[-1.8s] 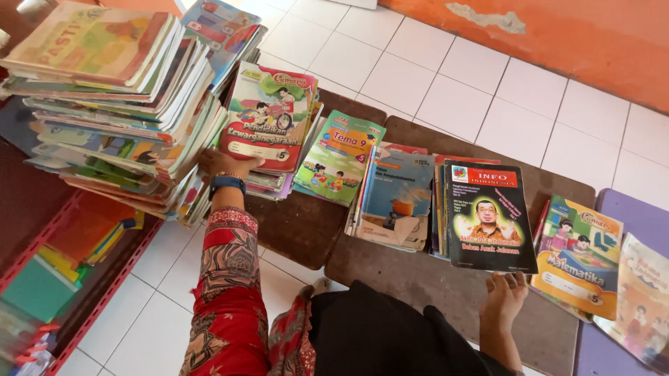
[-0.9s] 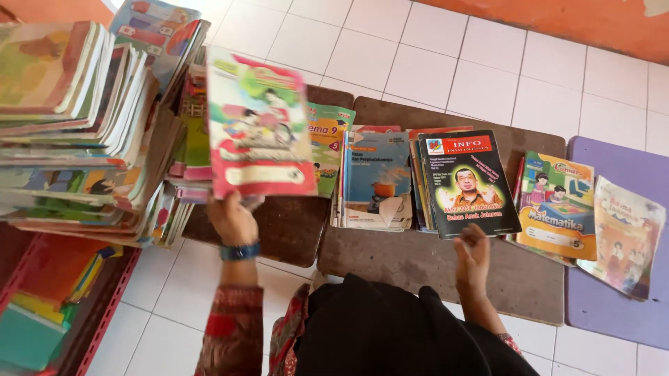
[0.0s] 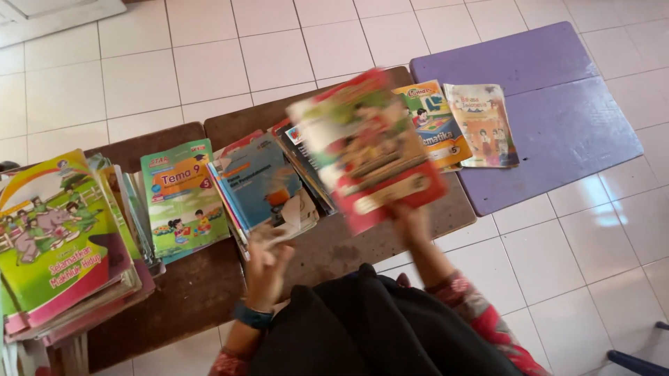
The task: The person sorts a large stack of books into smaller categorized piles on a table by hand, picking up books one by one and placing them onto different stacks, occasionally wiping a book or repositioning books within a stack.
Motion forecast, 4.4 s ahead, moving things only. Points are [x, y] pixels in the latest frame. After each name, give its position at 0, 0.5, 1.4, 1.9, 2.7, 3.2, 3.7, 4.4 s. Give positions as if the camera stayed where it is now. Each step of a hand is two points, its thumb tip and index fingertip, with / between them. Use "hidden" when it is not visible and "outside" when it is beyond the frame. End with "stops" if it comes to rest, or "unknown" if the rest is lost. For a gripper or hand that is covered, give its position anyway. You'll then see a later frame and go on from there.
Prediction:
red Pendidikan Kewarganegaraan workbook: [366, 149] [555, 111] [447, 169] stops
green and pink Selamatkan Makhluk Hidup book: [59, 232] [59, 232] [36, 238] [54, 230] [61, 228] [69, 232] [95, 228] [110, 224]
left hand: [286, 249]/[271, 223] [58, 279]/[2, 308] [56, 283]/outside [36, 301]/[4, 318] [42, 296]/[3, 317] [51, 303]/[41, 303] [84, 289]/[54, 306] [106, 280]/[85, 274]
right hand: [394, 205]/[396, 193] [548, 156]/[547, 151] [438, 167]/[444, 160] [438, 177]/[444, 173] [424, 193]/[427, 182] [418, 194]/[420, 184] [407, 186]/[407, 179] [396, 196]/[396, 189]

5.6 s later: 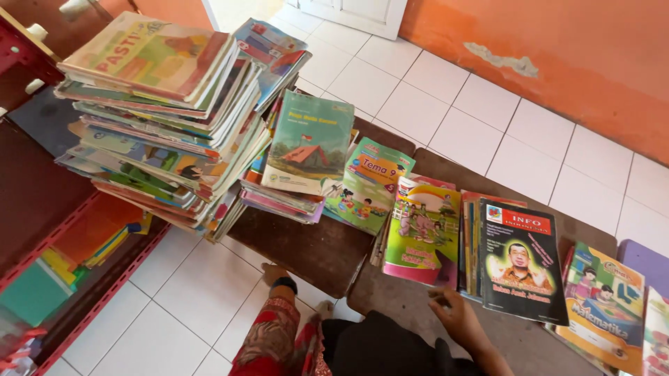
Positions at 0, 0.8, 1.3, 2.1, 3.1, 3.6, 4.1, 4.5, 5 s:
teal Praja Muda Karana book with tent: [309, 143] [307, 130] [319, 130] [322, 169] [317, 185] [324, 184] [339, 191] [347, 201] [357, 207]
left hand: [260, 266]/[276, 264] [283, 260]/[271, 260] [283, 268]/[271, 263] [268, 209]/[270, 207] [279, 223]/[280, 219] [283, 229]/[286, 225] [290, 231]/[295, 225] [296, 238]/[300, 232] [307, 246]/[311, 239]
right hand: [432, 305]/[431, 294] [335, 188]/[343, 189] [340, 185]/[347, 188] [336, 212]/[344, 211] [330, 223]/[335, 219] [341, 234]/[344, 220] [359, 250]/[359, 238] [360, 251]/[365, 241] [368, 264]/[378, 253]

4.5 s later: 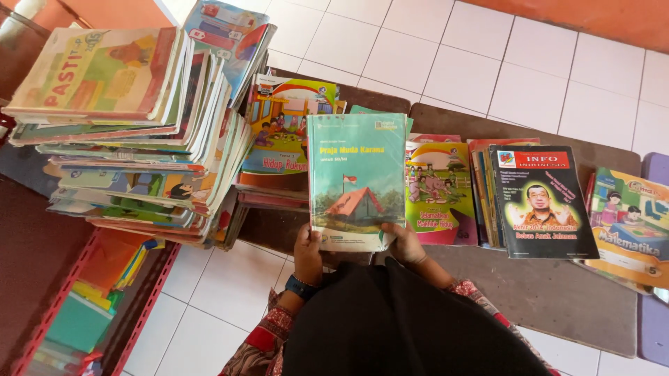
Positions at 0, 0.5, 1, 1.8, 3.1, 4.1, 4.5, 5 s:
teal Praja Muda Karana book with tent: [358, 182] [371, 187] [372, 205] [439, 244] [534, 192] stops
colorful Hidup Rukun book: [287, 127] [287, 127] [287, 127] [287, 127] [284, 123] [427, 185] stops
green and pink Selamatkan Makhluk Hidup book: hidden hidden hidden hidden hidden [274, 129] [269, 127] [302, 132]
left hand: [316, 230]/[318, 223] [329, 236]/[330, 228] [337, 259]/[341, 253] [387, 268]/[387, 262] [279, 161]/[226, 162] [316, 185]/[288, 170] [264, 170]/[213, 169] [300, 188]/[296, 177]
right hand: [383, 227]/[385, 216] [394, 240]/[401, 225] [396, 256]/[410, 236] [429, 251]/[438, 235] [558, 241]/[591, 230] [533, 244]/[535, 235] [523, 239]/[526, 229] [499, 244]/[500, 234]

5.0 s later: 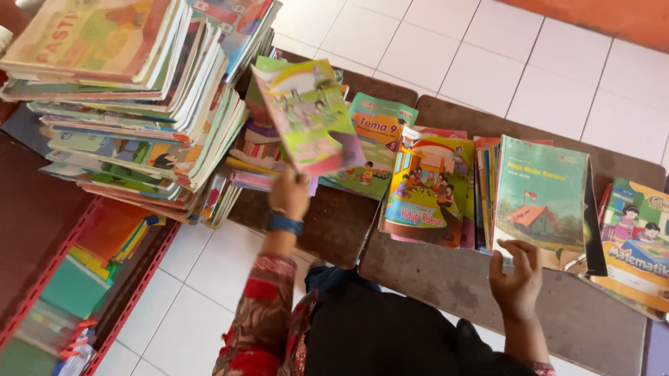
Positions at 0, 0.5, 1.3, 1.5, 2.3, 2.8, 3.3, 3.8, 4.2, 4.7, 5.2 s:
green and pink Selamatkan Makhluk Hidup book: [308, 117] [465, 184] [440, 185] [440, 185] hidden hidden hidden hidden hidden hidden hidden
green Panas dan Perpindahannya book with iron: [257, 131] [257, 131] [295, 109] [297, 114] [454, 183] [441, 183] stops
purple grade 6 textbook: hidden hidden hidden hidden [285, 114] [285, 114] [284, 117] [335, 134] [421, 159] [374, 131] [369, 139]
blue and green 2a workbook with mosque: hidden hidden hidden hidden hidden hidden hidden [269, 109] [269, 109] [286, 106] [300, 114]
left hand: [301, 174]/[298, 163] [411, 230]/[407, 231] [278, 149]/[238, 149] [270, 161]/[256, 150] [388, 230]/[385, 223] [303, 171]/[280, 157] [266, 158]/[234, 154] [313, 191]/[301, 177] [330, 179]/[316, 166] [286, 163]/[248, 148] [257, 172]/[255, 168]
right hand: [498, 252]/[500, 243] [462, 229]/[464, 227] [457, 244]/[462, 237] [450, 245]/[451, 243] [495, 257]/[464, 220] [463, 250]/[456, 243] [458, 246]/[450, 238] [411, 246]/[403, 226] [428, 209]/[431, 206] [381, 182]/[407, 164] [386, 214]/[391, 192]

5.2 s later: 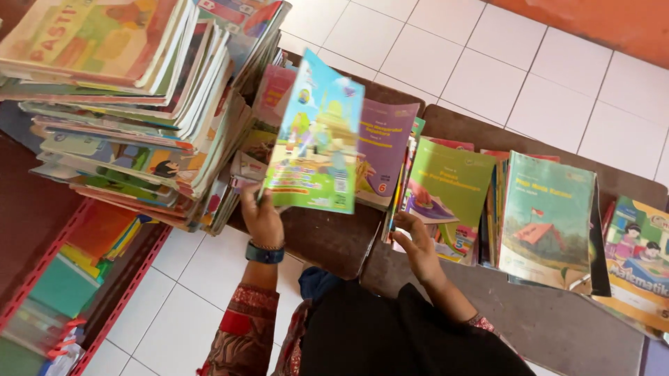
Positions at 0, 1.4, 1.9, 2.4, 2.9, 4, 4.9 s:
blue and green 2a workbook with mosque: [317, 136] outside [661, 296] stops
pink grade 5 book with folded cover: [267, 115] [267, 115] [297, 139] [297, 135] [312, 144] [407, 229] [409, 234]
left hand: [267, 188]/[265, 184] [274, 177]/[239, 168] [280, 180]/[247, 170] [278, 172]/[242, 163] [290, 186]/[285, 180] [380, 268]/[373, 258] [380, 271]/[375, 262]
right hand: [396, 234]/[401, 212] outside unknown

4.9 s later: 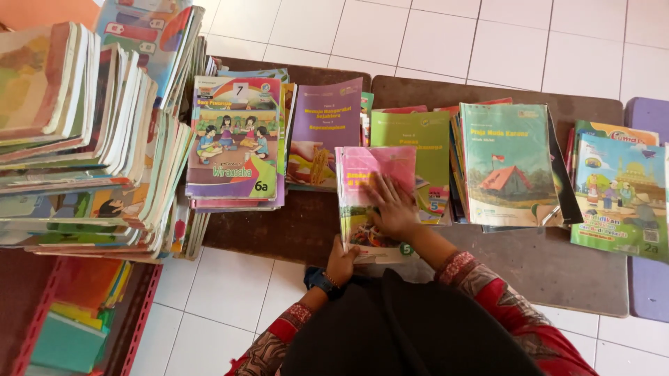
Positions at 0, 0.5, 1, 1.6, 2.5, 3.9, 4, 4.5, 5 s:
pink grade 5 book with folded cover: [377, 204] [380, 200] [410, 163] [412, 160] hidden hidden hidden hidden hidden
6a workbook with seated children: [234, 139] [234, 139] [234, 139] [243, 136] [375, 144] [403, 180] stops
white Keluargaku book: hidden hidden hidden hidden [237, 151] [343, 172] [355, 165] [329, 143] hidden
white and red Globalisasi book: hidden hidden hidden hidden hidden [235, 149] [235, 149] [255, 148] [340, 162]
left hand: [358, 247]/[351, 240] [360, 243]/[352, 225] [387, 202]/[361, 188] [249, 176]/[204, 168] [340, 213]/[332, 195] [311, 221]/[308, 210] [299, 203]/[294, 198] [252, 188]/[222, 183] [309, 213]/[303, 198]
right hand: [366, 214]/[364, 183] [374, 167]/[380, 136] [413, 165]/[427, 142] [410, 173]/[421, 148] [413, 203]/[422, 189] [374, 214]/[379, 209] [394, 203]/[399, 197] [359, 170]/[380, 149] [371, 211]/[378, 205]

